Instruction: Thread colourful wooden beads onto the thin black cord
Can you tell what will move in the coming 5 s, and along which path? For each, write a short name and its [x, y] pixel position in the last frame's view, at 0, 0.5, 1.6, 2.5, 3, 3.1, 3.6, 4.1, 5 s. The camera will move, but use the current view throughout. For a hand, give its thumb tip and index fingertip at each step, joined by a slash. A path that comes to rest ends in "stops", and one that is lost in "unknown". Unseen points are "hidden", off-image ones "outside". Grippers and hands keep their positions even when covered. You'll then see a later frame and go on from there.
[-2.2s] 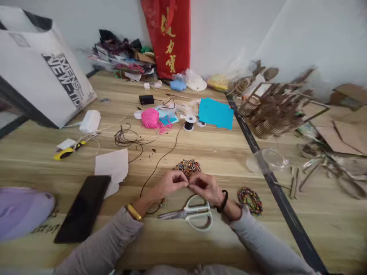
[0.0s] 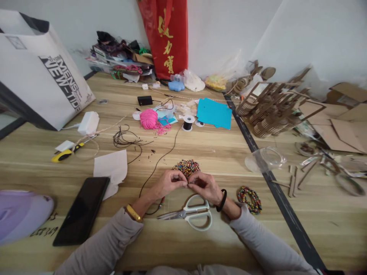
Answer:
left hand: [188, 185]/[186, 185] [189, 185]/[186, 182] [189, 187]/[187, 185] [185, 177]/[182, 179] stops
right hand: [188, 186]/[189, 185] [190, 185]/[187, 185] [190, 185]/[187, 185] [187, 183]/[184, 183] [190, 180]/[188, 180] [192, 179]/[189, 180] [189, 180]/[187, 180] [186, 182]/[183, 182] [191, 179]/[190, 179]

